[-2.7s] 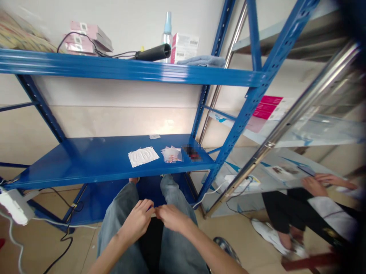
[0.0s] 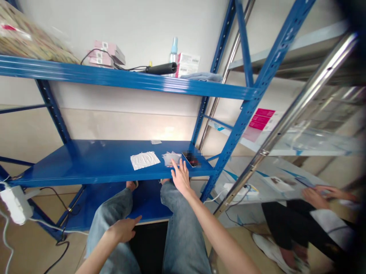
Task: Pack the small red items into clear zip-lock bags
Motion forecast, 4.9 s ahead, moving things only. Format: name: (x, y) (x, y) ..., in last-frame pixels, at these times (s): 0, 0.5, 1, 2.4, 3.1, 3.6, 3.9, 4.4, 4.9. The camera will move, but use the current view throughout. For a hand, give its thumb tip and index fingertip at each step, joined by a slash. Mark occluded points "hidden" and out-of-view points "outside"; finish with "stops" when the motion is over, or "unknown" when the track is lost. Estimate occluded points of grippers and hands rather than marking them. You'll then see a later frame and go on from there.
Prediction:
clear zip-lock bag: (174, 158) (180, 158) (144, 187) (150, 197) (151, 197) (152, 202) (152, 204) (149, 200) hidden
right hand: (173, 170)/(172, 159) (175, 169)/(176, 160) (153, 196)/(148, 192) (151, 197)/(151, 200) (151, 196)/(152, 200) (150, 198)/(152, 203) (151, 198)/(154, 204) (153, 206)/(154, 209) (156, 210)/(155, 211)

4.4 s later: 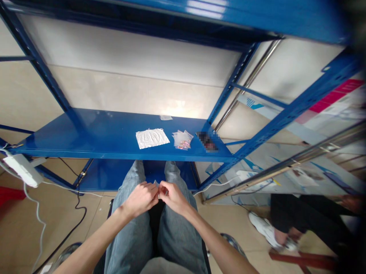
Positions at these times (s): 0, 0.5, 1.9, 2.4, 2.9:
clear zip-lock bag: (156, 186) hidden (157, 186) (162, 182) (161, 179)
left hand: (157, 193)/(156, 196) (157, 198)/(153, 201) (154, 186)/(152, 193) (154, 182)/(156, 181) (157, 187)/(157, 177)
right hand: (160, 192)/(160, 196) (162, 196)/(162, 199) (164, 188)/(166, 191) (170, 178)/(172, 182) (170, 176)/(173, 172)

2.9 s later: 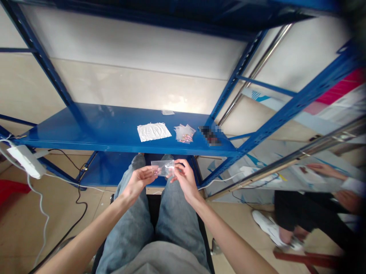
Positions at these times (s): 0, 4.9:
clear zip-lock bag: (163, 168) (157, 175)

